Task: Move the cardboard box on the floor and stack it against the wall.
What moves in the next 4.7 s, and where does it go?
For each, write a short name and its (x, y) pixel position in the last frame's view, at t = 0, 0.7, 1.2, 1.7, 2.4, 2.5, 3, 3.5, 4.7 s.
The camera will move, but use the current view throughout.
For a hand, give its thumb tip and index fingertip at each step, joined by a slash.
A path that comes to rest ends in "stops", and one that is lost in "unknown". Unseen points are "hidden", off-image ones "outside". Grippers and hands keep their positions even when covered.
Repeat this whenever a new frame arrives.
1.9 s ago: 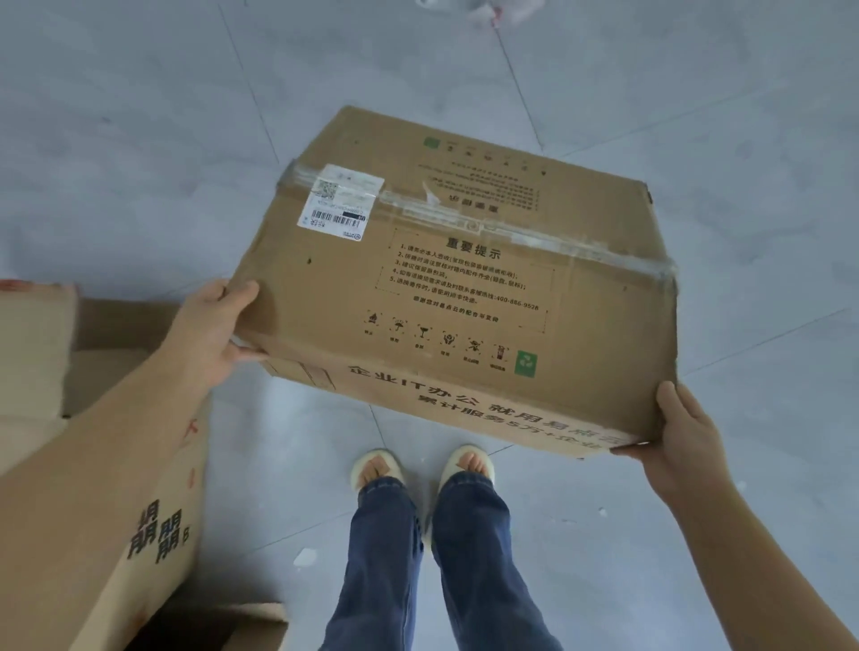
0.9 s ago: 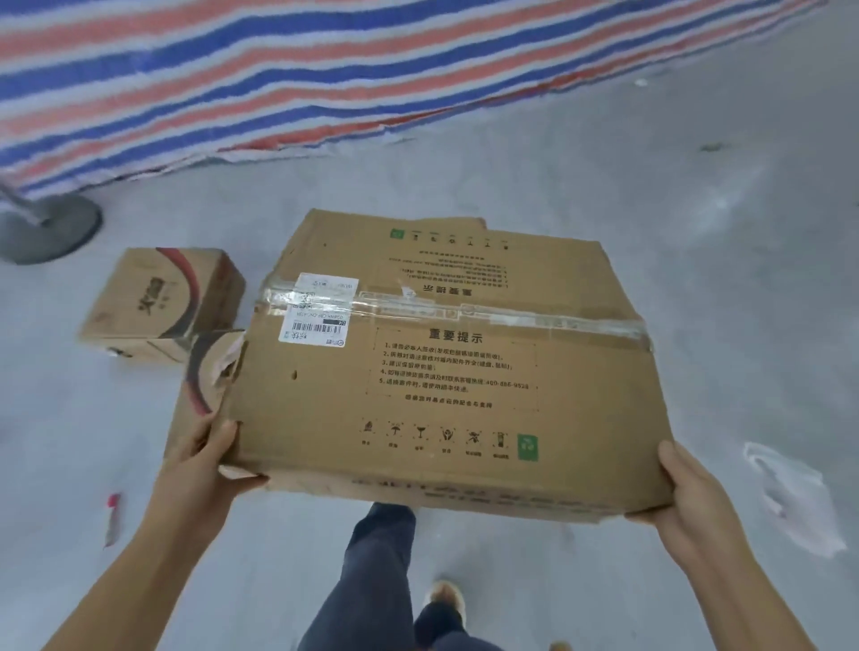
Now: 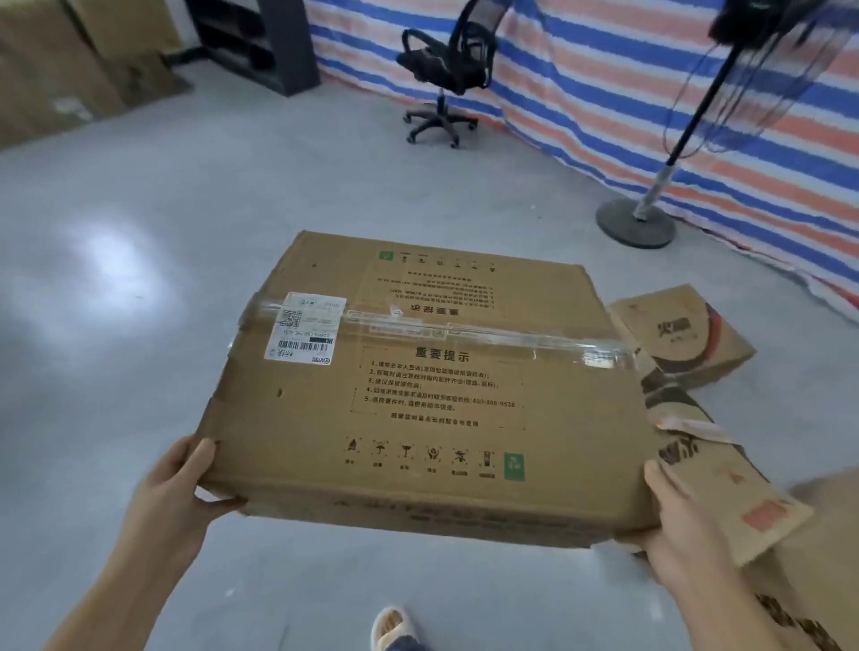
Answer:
taped cardboard box with white shipping label: (432, 389) (226, 256) (78, 204) (10, 140) outside outside outside outside outside
left hand: (203, 440)/(222, 440) (39, 343)/(52, 337) outside outside outside outside outside outside outside
right hand: (638, 459)/(622, 452) (361, 209)/(346, 210) (195, 146)/(184, 149) (107, 88)/(101, 92) (31, 16)/(27, 19) (19, 10)/(15, 12) outside outside outside

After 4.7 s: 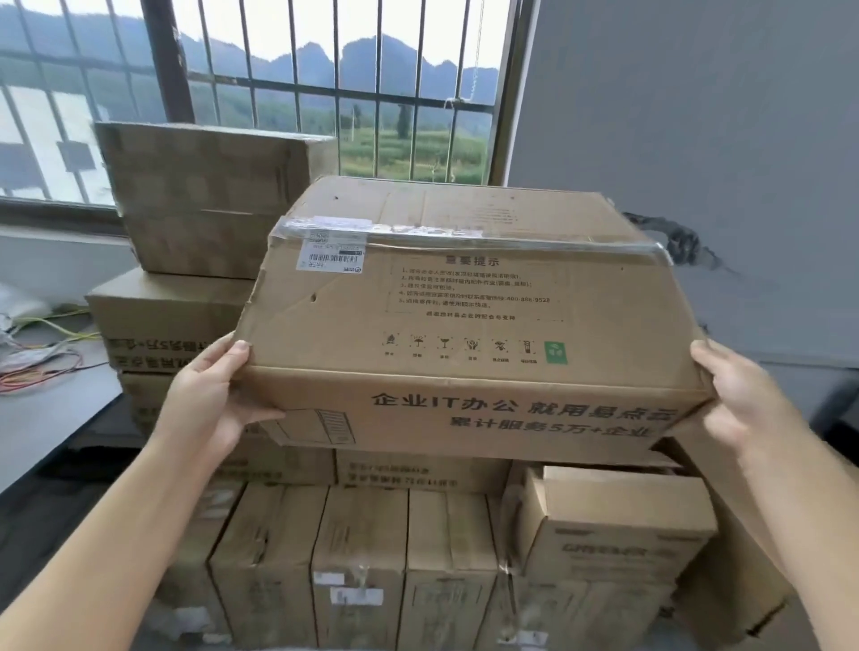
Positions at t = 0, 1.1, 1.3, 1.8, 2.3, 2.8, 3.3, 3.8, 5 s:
taped cardboard box with white shipping label: (470, 319) (439, 317) (440, 317) (438, 317) (429, 312) (429, 312) hidden hidden hidden
left hand: (245, 342)/(249, 329) (365, 309)/(350, 295) (384, 314)/(369, 314) (377, 329)/(368, 305) (368, 391)/(369, 376) (344, 450)/(364, 443) outside unknown
right hand: (691, 343)/(666, 331) (510, 307)/(523, 293) (501, 310)/(508, 299) (497, 313)/(503, 299) (481, 388)/(489, 378) (423, 504)/(463, 523) outside unknown

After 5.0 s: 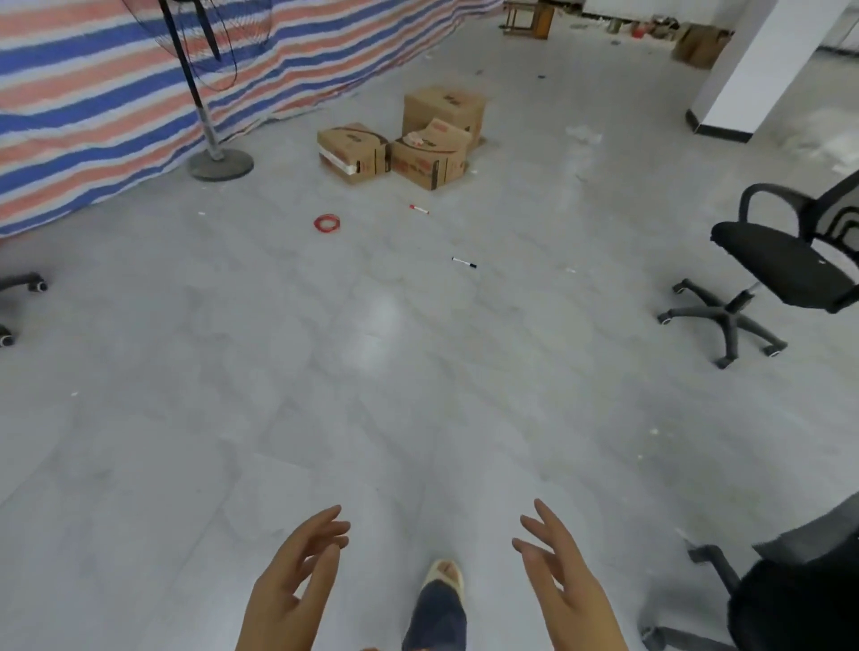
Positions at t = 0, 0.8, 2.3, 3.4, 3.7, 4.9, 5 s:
Micro-ATX cardboard box with red-black stripe and open flap: (431, 154) (431, 154) (431, 154) (431, 154) (431, 154) (438, 100) (434, 86)
left hand: (330, 555)/(354, 519) (401, 198)/(412, 175) (440, 65)/(446, 55) (450, 73)/(448, 75) (438, 114)/(436, 117) (430, 100)/(428, 101) (431, 84)/(429, 84)
right hand: (504, 547)/(524, 502) (492, 226)/(488, 198) (494, 77)/(496, 72) (487, 65)/(485, 67) (476, 110)/(474, 114) (463, 81)/(460, 87) (460, 65)/(457, 72)

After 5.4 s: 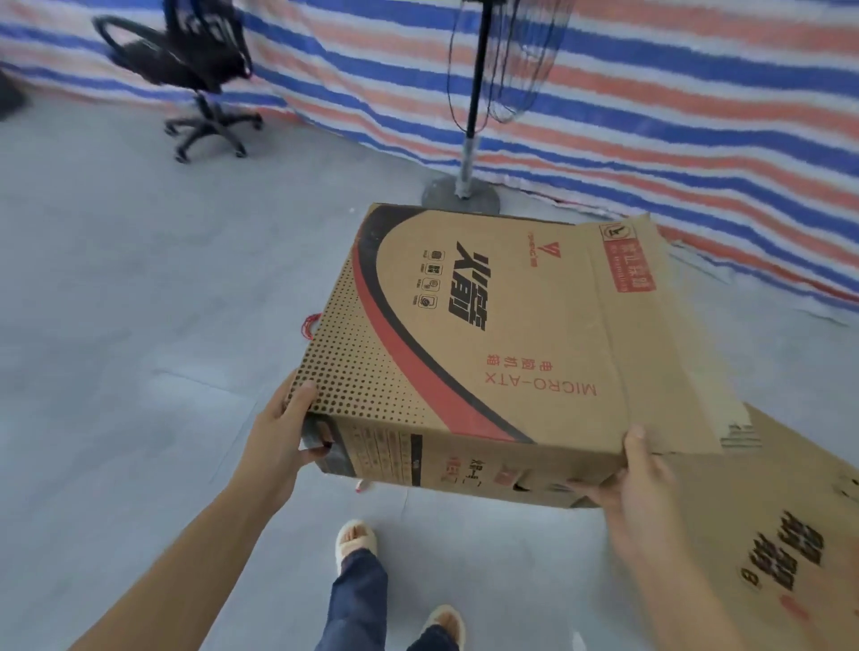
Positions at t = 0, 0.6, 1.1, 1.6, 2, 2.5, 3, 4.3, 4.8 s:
Micro-ATX cardboard box with red-black stripe and open flap: (503, 352) (20, 416) outside outside outside outside outside outside outside
left hand: (314, 380)/(326, 366) outside outside outside outside unknown
right hand: (637, 428)/(604, 423) (129, 409)/(93, 432) outside outside outside outside outside outside outside

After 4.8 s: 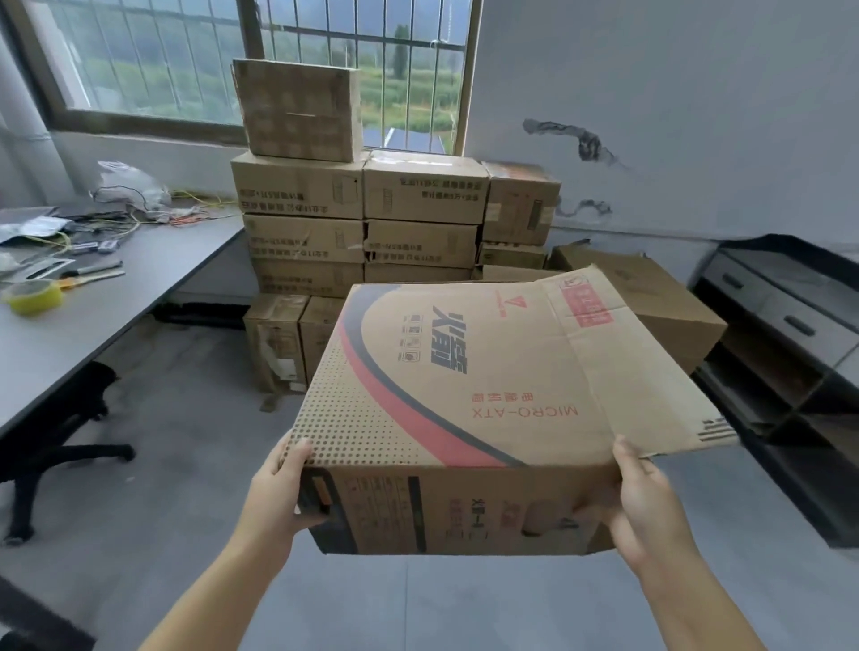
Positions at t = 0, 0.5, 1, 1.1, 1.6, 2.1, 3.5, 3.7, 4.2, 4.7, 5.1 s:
Micro-ATX cardboard box with red-black stripe and open flap: (483, 409) (441, 273) (423, 217) (422, 186) (377, 39) (303, 5) (282, 19) (278, 20) (279, 31) hidden hidden
left hand: (303, 443)/(309, 426) (339, 300)/(341, 296) (340, 247)/(343, 243) (340, 218)/(344, 209) (291, 63)/(288, 56) outside (239, 51)/(225, 38) (240, 52)/(225, 37) (279, 118)/(274, 99) (309, 215)/(315, 205) (380, 256)/(393, 241)
right hand: (619, 436)/(589, 431) (523, 298)/(508, 303) (484, 235)/(474, 238) (483, 202)/(472, 205) (438, 55)/(430, 57) outside/(349, 10) (324, 49)/(338, 27) (322, 58)/(334, 33) (326, 132)/(332, 107) (360, 219)/(377, 214) (405, 262)/(431, 272)

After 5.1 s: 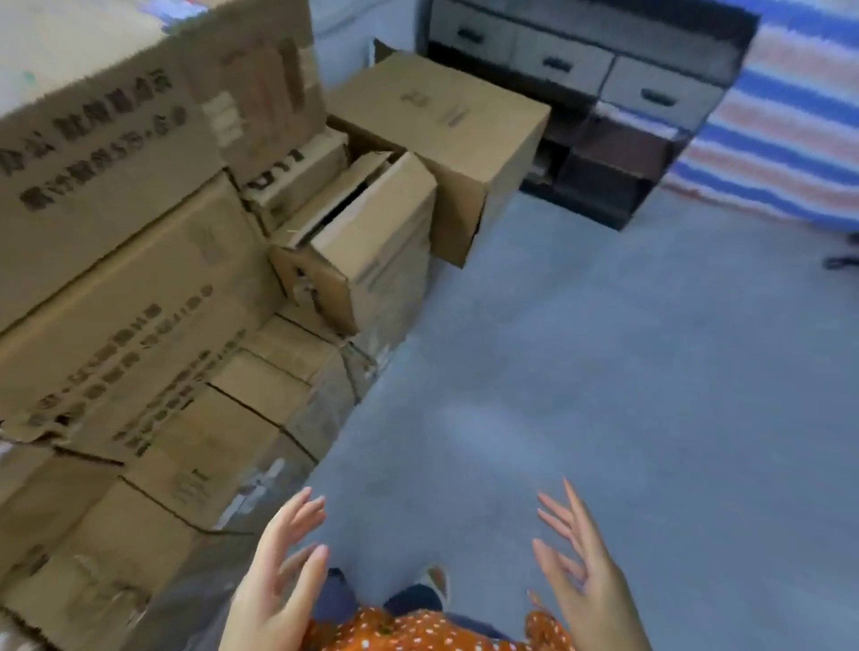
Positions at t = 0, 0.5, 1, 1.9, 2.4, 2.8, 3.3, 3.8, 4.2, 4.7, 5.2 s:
left hand: (331, 549)/(330, 496) (688, 443)/(679, 412) outside outside outside outside unknown
right hand: (534, 555)/(560, 479) (762, 624)/(829, 597) outside outside outside unknown

